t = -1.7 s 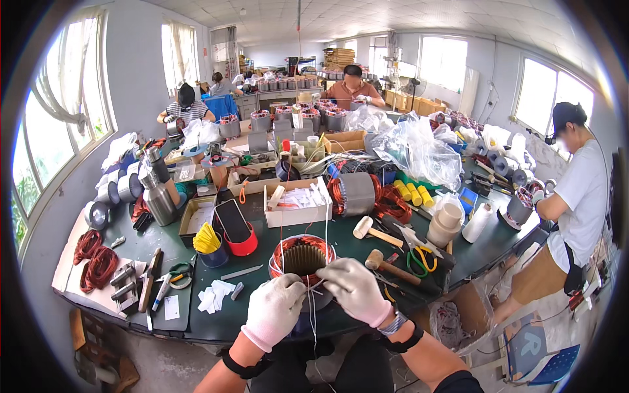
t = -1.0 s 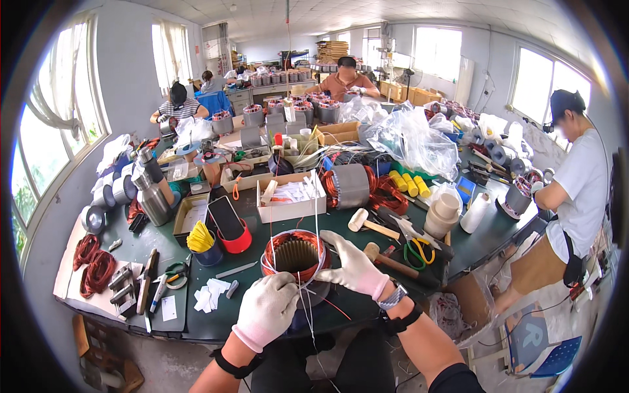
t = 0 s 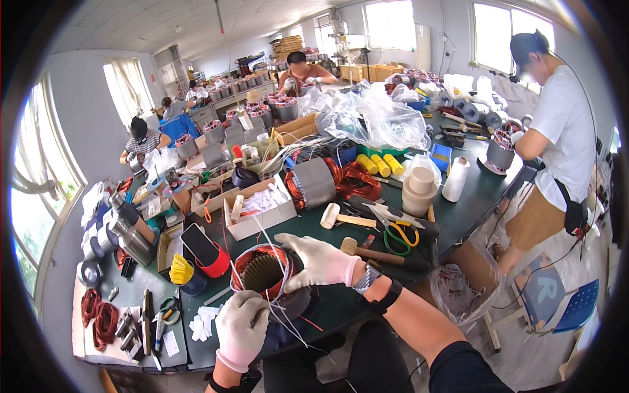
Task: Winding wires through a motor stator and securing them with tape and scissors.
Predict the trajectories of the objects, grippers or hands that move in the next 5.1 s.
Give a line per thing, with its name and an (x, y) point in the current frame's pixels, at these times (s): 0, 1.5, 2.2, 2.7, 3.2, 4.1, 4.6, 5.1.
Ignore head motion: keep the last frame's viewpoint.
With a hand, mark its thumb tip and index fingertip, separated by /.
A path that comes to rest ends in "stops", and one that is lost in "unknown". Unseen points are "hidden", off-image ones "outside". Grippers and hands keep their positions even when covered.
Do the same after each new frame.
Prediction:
white lacing cord: (286, 320) (288, 323) (294, 333) (325, 338) (282, 305) (286, 308) (287, 314) (295, 296)
left hand: (266, 310)/(265, 307) (267, 306)/(265, 304) (271, 303)/(265, 303) (279, 298)/(275, 298) (274, 302)/(276, 297) (275, 304)/(269, 289) (283, 300)/(277, 286) (277, 302)/(275, 287)
right hand: (286, 289)/(281, 236) (296, 283)/(295, 262) (310, 380)/(303, 366) (376, 384)/(368, 369) (277, 313)/(270, 307) (295, 313)/(296, 326) (282, 334)/(284, 338) (293, 316)/(288, 297)

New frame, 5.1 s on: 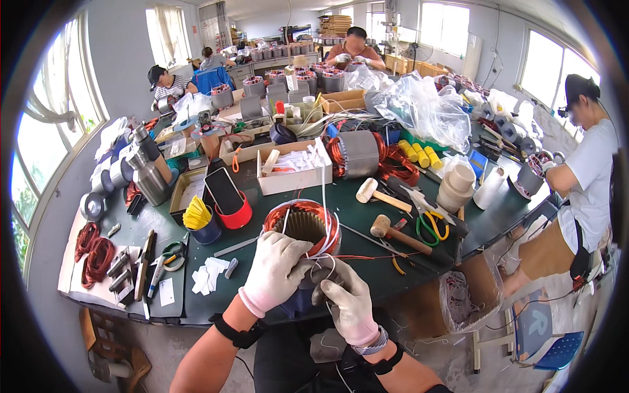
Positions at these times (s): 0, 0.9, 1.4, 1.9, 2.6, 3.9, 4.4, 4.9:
white lacing cord: (327, 261) (284, 259) (340, 299) (329, 294) (324, 290) (329, 301) (324, 279) (328, 275)
left hand: (305, 265)/(309, 247) (284, 264)/(293, 247) (285, 270)/(298, 250) (286, 268)/(300, 252) (292, 263)/(297, 217) (287, 263)/(294, 220) (292, 267)/(311, 254) (296, 270)/(311, 254)
right hand: (322, 283)/(318, 261) (280, 282)/(277, 259) outside (361, 310)/(354, 307) (336, 267)/(339, 250) (305, 246)/(305, 220) (343, 278)/(340, 277) (331, 291)/(334, 278)

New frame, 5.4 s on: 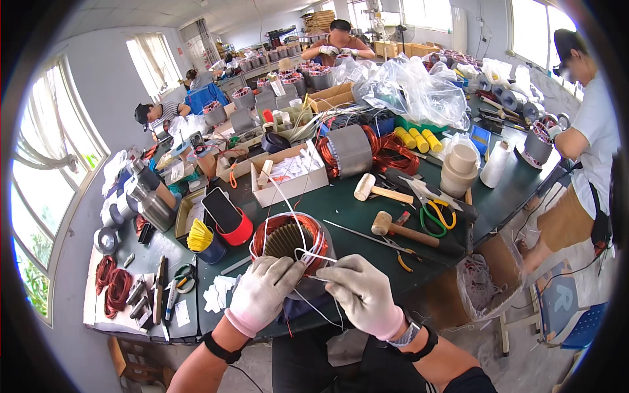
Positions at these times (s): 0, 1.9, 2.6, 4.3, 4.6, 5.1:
white lacing cord: (319, 261) (370, 317) (338, 309) (320, 290) (310, 295) (308, 295)
left hand: (286, 284)/(303, 266) (290, 283)/(300, 270) (291, 285)/(299, 273) (295, 288)/(306, 273) (293, 290)/(305, 279) (303, 286)/(295, 268)
right hand: (328, 284)/(322, 275) (446, 326)/(443, 321) (373, 296)/(364, 282) (324, 305)/(318, 293) (332, 307)/(321, 309) (322, 292)/(314, 304)

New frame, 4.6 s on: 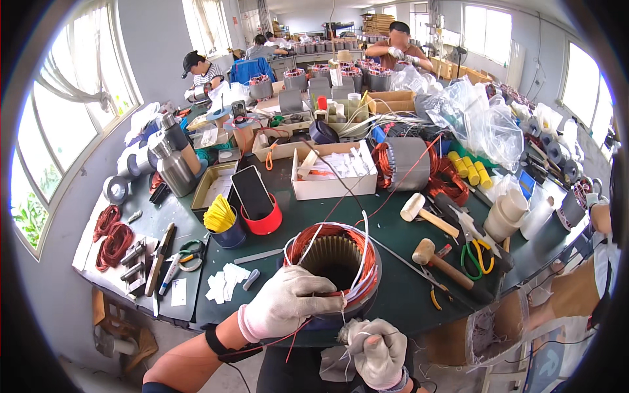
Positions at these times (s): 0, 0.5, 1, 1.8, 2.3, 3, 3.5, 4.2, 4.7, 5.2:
motor stator with copper windings: (332, 263) (332, 270) (325, 275) (326, 279) (334, 272) (341, 271) (336, 270) (327, 274) (329, 268) (328, 273)
white lacing cord: (345, 322) (344, 323) (328, 354) (337, 350) (338, 323) (332, 336) (334, 334) (345, 334) (345, 314) (351, 319)
left hand: (323, 310)/(343, 302) (336, 309)/(336, 290) (331, 305)/(330, 299) (276, 276)/(282, 268) (328, 304)/(328, 285) (323, 305)/(332, 280) (315, 305)/(332, 279) (321, 304)/(325, 270) (317, 300)/(323, 272) (317, 305)/(330, 291)
right hand: (367, 341)/(352, 338) (363, 324)/(346, 331) (331, 335)/(325, 340) (362, 323)/(347, 333) (310, 363)/(310, 357) (349, 330)/(349, 322) (337, 321)/(348, 307) (363, 271)/(370, 259) (351, 263)/(356, 260) (368, 353)/(364, 346)

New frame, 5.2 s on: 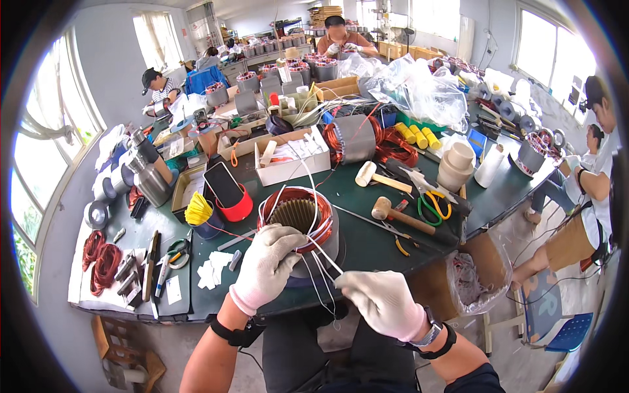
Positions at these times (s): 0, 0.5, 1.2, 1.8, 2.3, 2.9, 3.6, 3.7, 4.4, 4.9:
white lacing cord: (326, 260) (330, 255) (382, 285) (352, 299) (385, 290) (325, 261) (319, 277) (324, 271) (316, 288) (318, 276)
left hand: (297, 259)/(304, 241) (299, 257)/(307, 239) (298, 256)/(306, 240) (299, 256)/(307, 242) (297, 257)/(306, 244) (300, 255)/(307, 243) (307, 260)/(303, 243) (312, 260)/(308, 240) (296, 257)/(308, 237) (295, 255)/(305, 236)
right hand: (349, 290)/(344, 283) (345, 270)/(346, 270) (432, 313)/(413, 291) (429, 340)/(429, 338) (456, 346)/(451, 347) (347, 283)/(341, 280) (331, 263)/(326, 280) (334, 264)/(328, 279) (348, 272)/(343, 260) (329, 270)/(326, 256)

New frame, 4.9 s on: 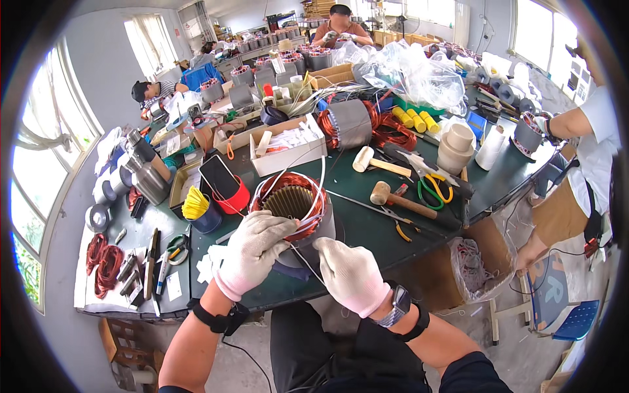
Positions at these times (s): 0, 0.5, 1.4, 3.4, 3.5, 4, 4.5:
white lacing cord: (310, 267) (305, 263) (323, 286) (377, 290) (377, 294) (323, 250) (311, 249)
left hand: (284, 246)/(293, 226) (282, 248)/(290, 217) (276, 241)/(264, 192) (278, 249)/(286, 229) (281, 248)/(290, 228) (284, 247)/(291, 231) (278, 248)/(282, 232)
right hand: (321, 260)/(317, 246) (323, 267)/(316, 256) (279, 241)/(274, 188) (480, 346)/(480, 348) (499, 352)/(497, 353) (347, 258)/(343, 251) (333, 225)/(326, 220)

